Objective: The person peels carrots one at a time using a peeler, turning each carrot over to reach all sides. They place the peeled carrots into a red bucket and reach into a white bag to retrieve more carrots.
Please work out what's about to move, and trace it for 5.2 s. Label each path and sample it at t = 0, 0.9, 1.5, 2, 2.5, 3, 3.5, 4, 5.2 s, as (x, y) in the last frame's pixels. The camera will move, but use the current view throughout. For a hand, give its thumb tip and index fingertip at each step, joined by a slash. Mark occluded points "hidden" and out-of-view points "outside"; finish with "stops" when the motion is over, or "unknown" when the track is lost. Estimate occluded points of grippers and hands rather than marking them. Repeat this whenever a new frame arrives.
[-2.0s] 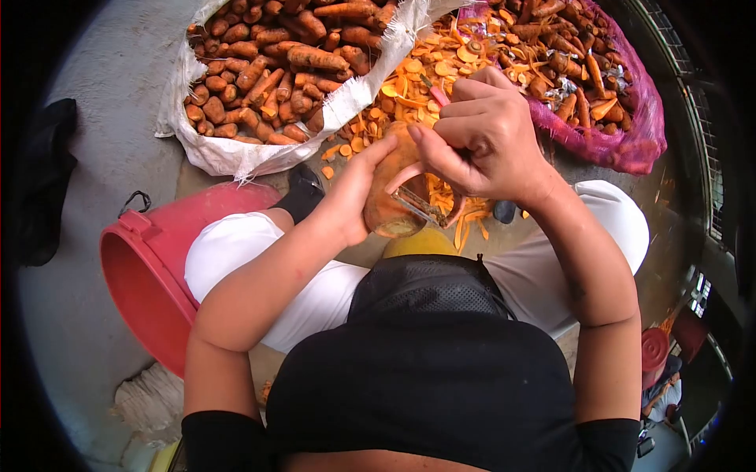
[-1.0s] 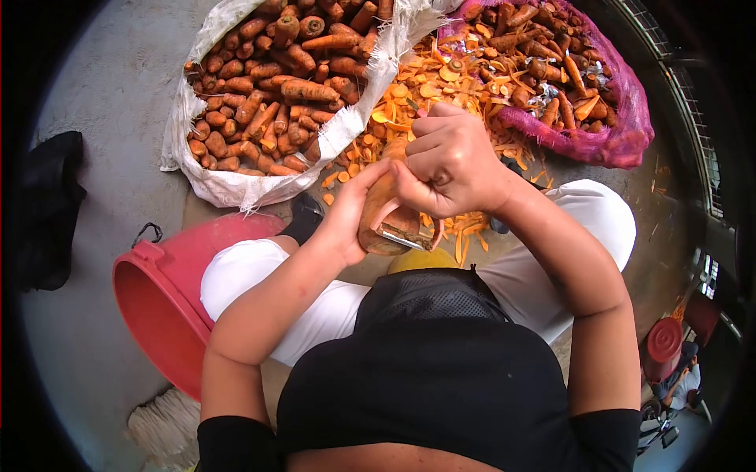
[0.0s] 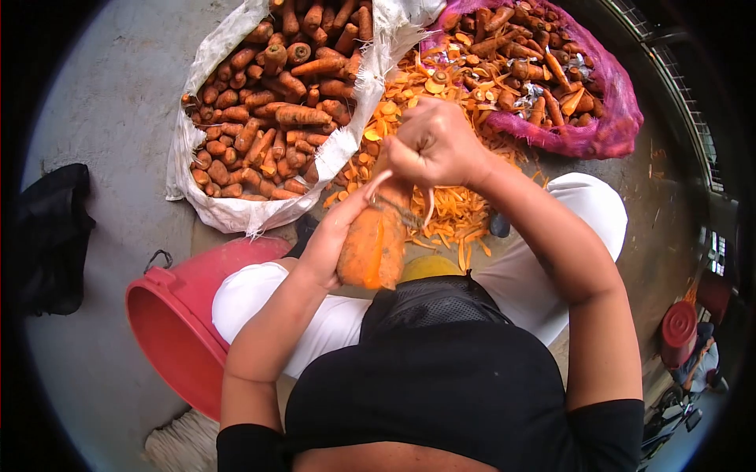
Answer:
large carrot: (378, 230) (353, 172) (371, 198) (376, 207) (375, 201) (373, 201) (376, 209) (372, 205) (367, 201)
pink Y-shaped peeler: (402, 189) (399, 131) (392, 206) (393, 213) (439, 110) (393, 205) (395, 216) (390, 217) (387, 212)
left hand: (357, 184)/(394, 184) (373, 168)/(364, 151) (358, 158)/(386, 159) (356, 164)/(393, 174) (350, 178)/(393, 185) (354, 162)/(391, 171) (358, 165)/(396, 176) (352, 159)/(391, 165) (345, 159)/(386, 171)
right hand: (389, 142)/(412, 158) (385, 96)/(407, 129) (380, 164)/(401, 167) (382, 172)/(409, 175) (446, 78)/(463, 94) (381, 158)/(407, 163) (385, 171)/(412, 177) (380, 165)/(407, 169) (381, 165)/(407, 172)

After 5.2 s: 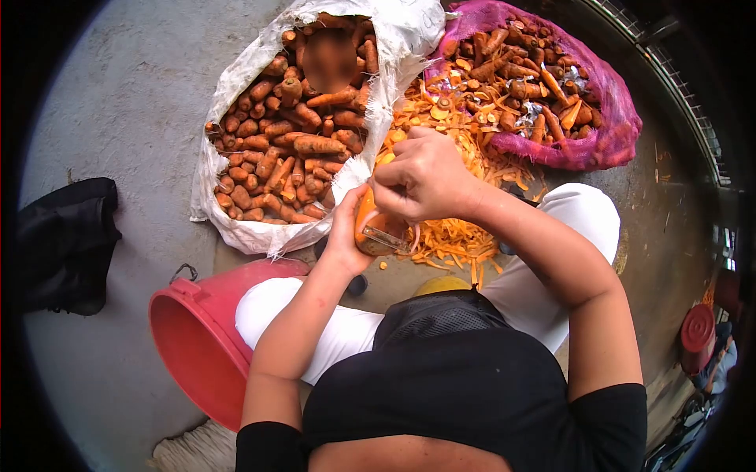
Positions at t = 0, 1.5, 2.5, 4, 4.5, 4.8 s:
large carrot: (376, 219) (362, 172) (391, 221) (378, 207) stops
pink Y-shaped peeler: (389, 225) (404, 153) (404, 221) (395, 230) (427, 115) (395, 221)
left hand: (355, 184)/(392, 193) (377, 196)/(342, 167) (377, 181)/(409, 185) (362, 185)/(398, 189) (343, 189)/(387, 193) (355, 183)/(390, 188)
right hand: (382, 186)/(405, 191) (403, 115)/(419, 134) (396, 183)/(419, 186) (390, 190)/(416, 194) (438, 89)/(441, 107) (389, 178)/(412, 183)

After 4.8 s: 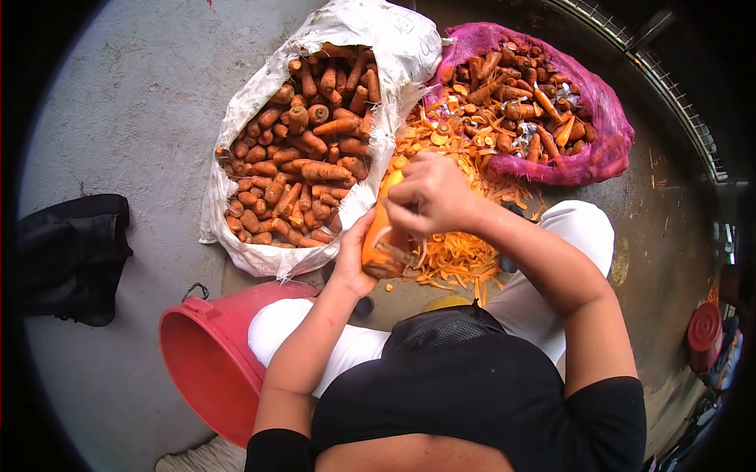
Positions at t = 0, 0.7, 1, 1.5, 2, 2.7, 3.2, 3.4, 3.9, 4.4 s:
large carrot: (380, 227) (388, 240) (383, 229) (378, 227) (390, 236) (379, 224) (387, 238) (386, 241) (377, 226) (394, 242)
pink Y-shaped peeler: (400, 242) (408, 211) (446, 143) (393, 250) (432, 154) (393, 251) (413, 176) (432, 146) (396, 252) (407, 189)
left hand: (363, 208)/(395, 212) (365, 214)/(401, 218) (355, 219)/(397, 221) (370, 209)/(397, 208) (370, 224)/(401, 230) (363, 209)/(400, 216) (367, 224)/(399, 230) (362, 228)/(400, 232) (365, 212)/(394, 214) (376, 227)/(404, 232)
right hand: (395, 203)/(415, 207) (402, 179)/(412, 186) (451, 117)/(461, 132) (387, 217)/(408, 217) (430, 132)/(443, 141) (389, 219)/(412, 221) (413, 142)/(425, 154) (438, 119)/(447, 131) (389, 217)/(411, 218) (412, 154)/(426, 166)

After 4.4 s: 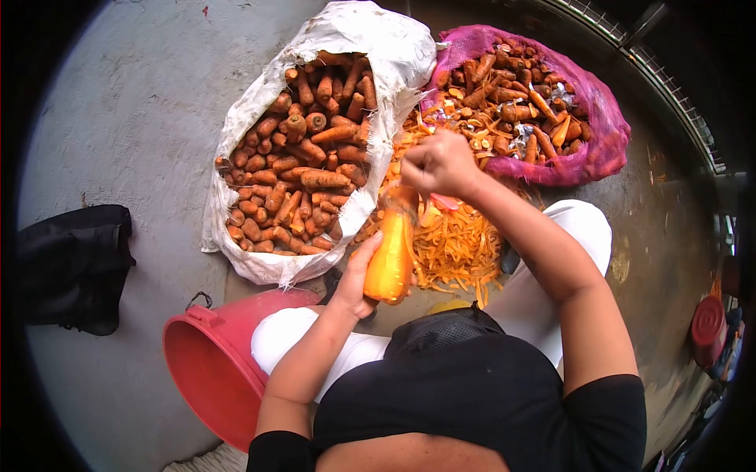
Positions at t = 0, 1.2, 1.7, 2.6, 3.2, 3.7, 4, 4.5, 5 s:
large carrot: (392, 248) (389, 244) (374, 230) (379, 233) (380, 230) (383, 242) (375, 229) stops
pink Y-shaped peeler: (404, 196) (419, 166) (394, 244) (403, 173) (393, 259) (435, 150) (392, 243) (396, 251) (403, 194)
left hand: (375, 233)/(403, 238) (370, 232)/(405, 238) (357, 218)/(389, 219) (357, 222)/(393, 223) (368, 220)/(397, 220) (363, 229)/(397, 236) (359, 215)/(388, 216) (364, 214)/(394, 216) (352, 218)/(390, 223)
right hand: (408, 161)/(422, 172) (423, 140)/(433, 152) (390, 203)/(408, 209) (408, 144)/(418, 160) (387, 226)/(408, 227) (444, 121)/(451, 134) (386, 207)/(408, 210) (388, 212)/(409, 213) (402, 158)/(406, 172)

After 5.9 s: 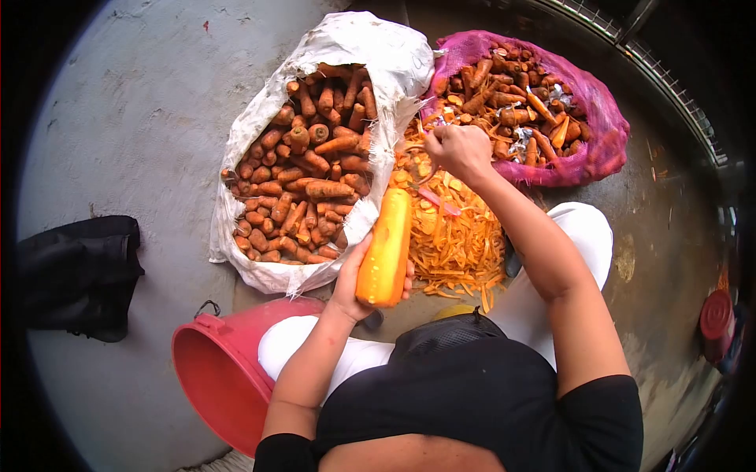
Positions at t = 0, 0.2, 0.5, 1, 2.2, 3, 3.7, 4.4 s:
large carrot: (386, 248) (376, 235) (382, 238) (388, 248) (387, 248) (402, 249) (383, 239) (390, 248)
pink Y-shaped peeler: (423, 160) (394, 233) (400, 261) (417, 159) (430, 162) (420, 200) (401, 260) (402, 228)
left hand: (365, 236)/(403, 240) (353, 225)/(385, 221) (364, 227)/(396, 223) (366, 238)/(405, 239) (367, 236)/(399, 240) (382, 232)/(412, 239) (368, 224)/(396, 222) (368, 234)/(398, 234)
right hand: (430, 135)/(438, 146) (391, 192)/(412, 202) (392, 229)/(414, 233) (424, 130)/(429, 147) (438, 136)/(441, 148) (421, 173)/(429, 181) (392, 227)/(415, 232) (397, 192)/(412, 202)

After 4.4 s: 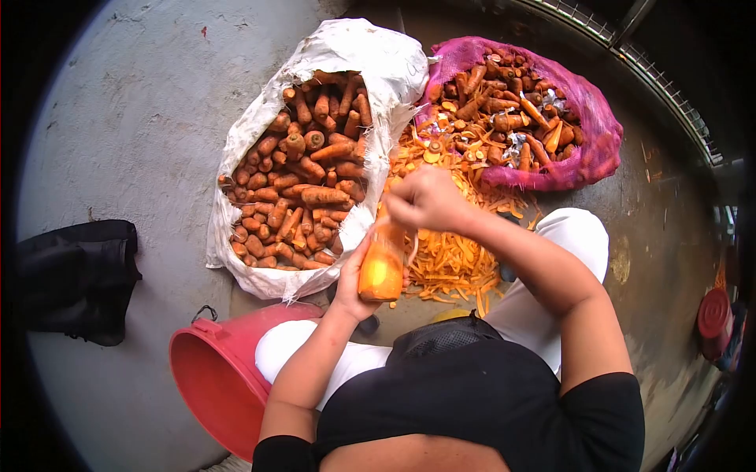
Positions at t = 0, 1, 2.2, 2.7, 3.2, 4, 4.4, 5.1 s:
pink Y-shaped peeler: (396, 234) (399, 208) (387, 269) (390, 247) (394, 210) (437, 157) (405, 176) (393, 262)
left hand: (362, 240)/(392, 240) (361, 237)/(394, 238) (361, 228)/(393, 233) (368, 231)/(391, 235) (368, 233)/(395, 234) (367, 243)/(407, 248) (351, 229)/(393, 225) (364, 222)/(399, 227)
right hand: (391, 199)/(406, 208) (398, 176)/(409, 190) (380, 236)/(397, 237) (383, 221)/(397, 222) (396, 182)/(402, 192) (447, 139)/(452, 148) (408, 152)/(416, 169) (389, 229)/(408, 231)

